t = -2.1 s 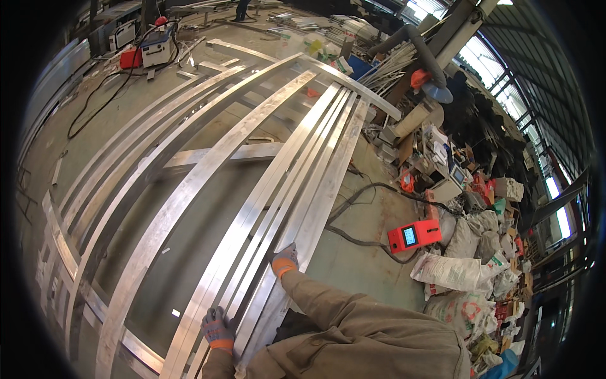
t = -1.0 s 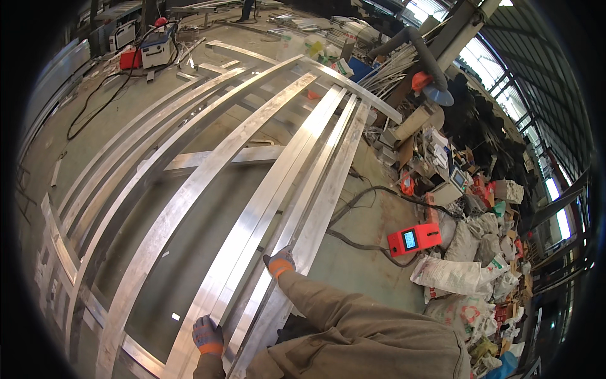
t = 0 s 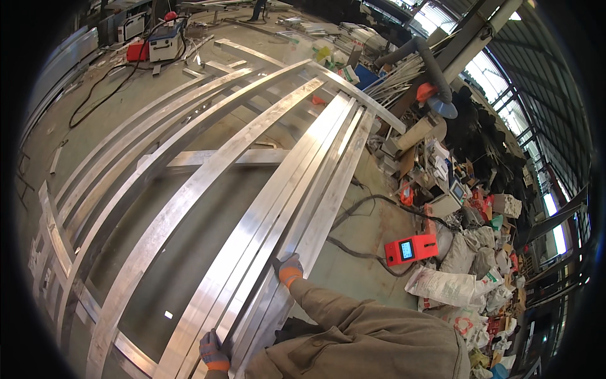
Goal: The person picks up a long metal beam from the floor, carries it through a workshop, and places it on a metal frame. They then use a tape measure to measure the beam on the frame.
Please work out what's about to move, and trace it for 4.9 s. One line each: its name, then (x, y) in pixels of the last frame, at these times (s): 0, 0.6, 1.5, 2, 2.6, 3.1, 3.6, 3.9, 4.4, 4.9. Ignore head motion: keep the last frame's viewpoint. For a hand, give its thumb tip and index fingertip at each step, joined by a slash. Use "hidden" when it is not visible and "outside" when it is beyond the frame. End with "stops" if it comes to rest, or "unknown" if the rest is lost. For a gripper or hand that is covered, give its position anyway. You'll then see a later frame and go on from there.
long aluminium bar: (255, 208) (255, 208) (255, 208) (255, 208) (255, 208) (246, 193) (207, 260) (185, 293) outside outside
long aluminium bar: (265, 217) (265, 217) (265, 217) (265, 217) (265, 217) (258, 202) (226, 268) (204, 297) (173, 345) (176, 365)
long aluminium bar: (275, 222) (196, 322) (196, 322) (196, 322) (196, 322) (268, 197) (225, 280) (211, 310) (183, 352) (187, 364)
long aluminium bar: (292, 228) (260, 289) (238, 314) (245, 303) (277, 231) (274, 215) (246, 282) (226, 312) (194, 358) (198, 362)
long aluminium bar: (298, 232) (298, 232) (298, 232) (298, 232) (284, 231) (283, 214) (256, 288) (239, 316) (200, 370) outside
left hand: (227, 341)/(213, 329) (234, 340)/(225, 330) (233, 337)/(215, 327) (239, 345)/(213, 335) (219, 352)/(201, 338) (191, 302)/(164, 288) (202, 280)/(182, 276) (167, 354)/(155, 360) outside outside
right hand: (273, 256)/(293, 255) (278, 250)/(286, 257) (286, 235)/(295, 238) (298, 207)/(297, 207) (278, 219)/(293, 227) (270, 224)/(278, 227) (280, 234)/(286, 211) (278, 241)/(282, 221) (168, 312)/(162, 299) outside

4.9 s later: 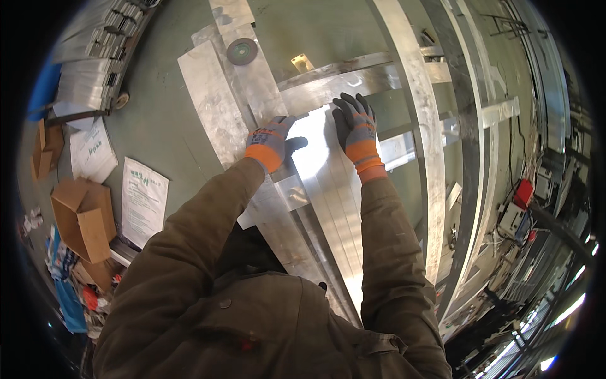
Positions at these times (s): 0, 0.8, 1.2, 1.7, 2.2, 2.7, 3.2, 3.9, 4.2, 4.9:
long aluminium bar: (365, 194) (365, 194) (365, 194) (365, 194) (382, 188) (381, 187) (381, 184) (380, 183) stops
long aluminium bar: (350, 200) (356, 189) (356, 183) (358, 184) (365, 184) (367, 180) (368, 178) stops
long aluminium bar: (338, 204) (344, 195) (345, 190) (346, 192) (352, 192) (354, 189) (354, 188) stops
long aluminium bar: (327, 208) (331, 201) (332, 197) (333, 200) (334, 200) (336, 197) (336, 195) stops
long aluminium bar: (316, 211) (304, 169) (305, 163) (309, 164) (317, 168) (325, 166) (325, 171) (325, 173) stops
left hand: (305, 141)/(291, 118) (304, 141)/(297, 122) (307, 134)/(299, 114) (316, 132)/(314, 117) (327, 124)/(324, 100) (332, 128)/(327, 113) (334, 124)/(323, 112) (334, 125)/(322, 116) stops
right hand: (338, 113)/(336, 103) (316, 118)/(314, 114) (320, 116)/(317, 110) (322, 117)/(320, 111) (354, 110)/(363, 95) (351, 122)/(356, 105) (350, 120)/(354, 106) stops

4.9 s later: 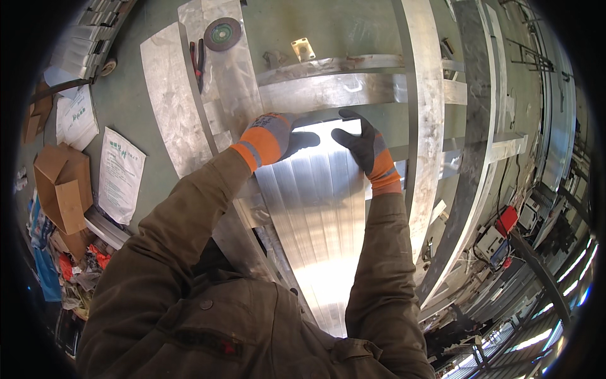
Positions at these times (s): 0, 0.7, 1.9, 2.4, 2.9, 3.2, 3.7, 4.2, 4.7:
long aluminium bar: (360, 204) (359, 205) (360, 205) (360, 203) (359, 202) (360, 205) (331, 228) stops
long aluminium bar: (342, 205) (342, 207) (343, 207) (342, 206) (342, 205) (343, 207) (322, 222) stops
long aluminium bar: (326, 208) (325, 209) (326, 209) (323, 209) (324, 208) (324, 211) (308, 221) stops
long aluminium bar: (305, 211) (304, 213) (305, 213) (304, 213) (304, 213) (304, 215) (293, 222) stops
long aluminium bar: (283, 216) (283, 217) (284, 217) (283, 217) (284, 217) (284, 219) (281, 226) (312, 295) (330, 330)
left hand: (312, 140)/(304, 123) (323, 133)/(320, 118) (323, 133)/(319, 118) (326, 134)/(334, 112) (332, 132)/(337, 113) (333, 133)/(335, 114) (245, 187)/(245, 169) (255, 189)/(262, 191) (303, 256)/(313, 243)
right hand: (336, 133)/(343, 116) (335, 132)/(341, 116) (337, 129)/(345, 114) (354, 123)/(349, 129) (354, 122)/(351, 132) (351, 122)/(348, 125) (364, 168)/(379, 159) (348, 180)/(348, 182) (344, 287)/(347, 293)

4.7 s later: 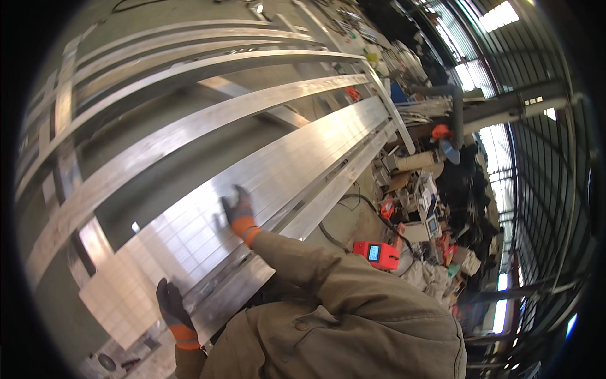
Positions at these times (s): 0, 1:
long aluminium bar: (248, 163) (311, 123)
long aluminium bar: (257, 176) (316, 132)
long aluminium bar: (263, 186) (320, 140)
long aluminium bar: (270, 194) (324, 147)
long aluminium bar: (276, 203) (331, 153)
left hand: (174, 289)/(165, 278) (279, 173)/(259, 140)
right hand: (224, 199)/(237, 186) (290, 169)/(291, 177)

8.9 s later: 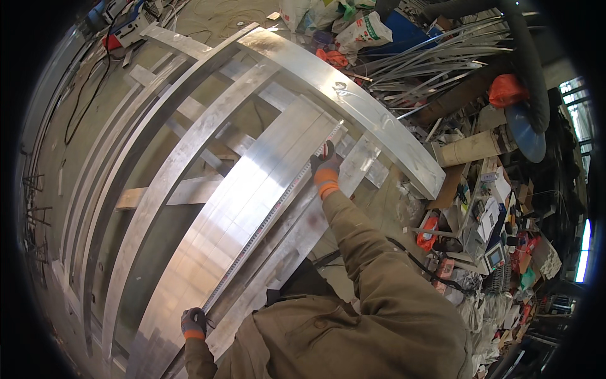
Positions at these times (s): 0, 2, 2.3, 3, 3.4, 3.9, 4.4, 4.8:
tape measure: (198, 316) (167, 351) (159, 373) outside outside outside stops
red marker pen: (326, 150) (248, 285) (194, 343) (161, 378) outside outside outside outside
left hand: (200, 313)/(200, 312) (171, 346)/(167, 342) (161, 367)/(156, 364) outside outside outside stops
right hand: (314, 156)/(328, 143) (243, 287)/(242, 275) (195, 345)/(189, 339) outside/(158, 377) outside outside outside outside

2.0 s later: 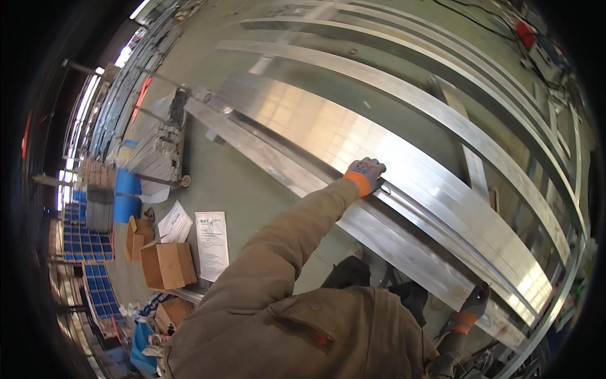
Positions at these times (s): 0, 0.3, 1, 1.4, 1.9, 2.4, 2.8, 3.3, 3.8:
tape measure: (375, 174) (325, 148) (253, 106) (225, 99) (217, 88) (221, 90) (221, 91) (225, 94) (213, 83)
red marker pen: (479, 291) (423, 235) (312, 148) (265, 121) (243, 109) (246, 111) (250, 115) (250, 115) (245, 105)
left hand: (383, 181)/(382, 172) (335, 152)/(335, 144) (261, 110)/(263, 106) (232, 101)/(233, 97) (221, 90)/(224, 87) (224, 92)/(228, 90) (226, 89)/(228, 91) (231, 91)/(233, 94) (223, 90)/(226, 86)
right hand: (480, 288)/(486, 285) (420, 235)/(425, 227) (309, 148)/(311, 142) (263, 121)/(266, 114) (241, 111)/(246, 106) (244, 113)/(250, 107) (247, 117)/(255, 111) (247, 118)/(255, 112) (242, 108)/(246, 103)

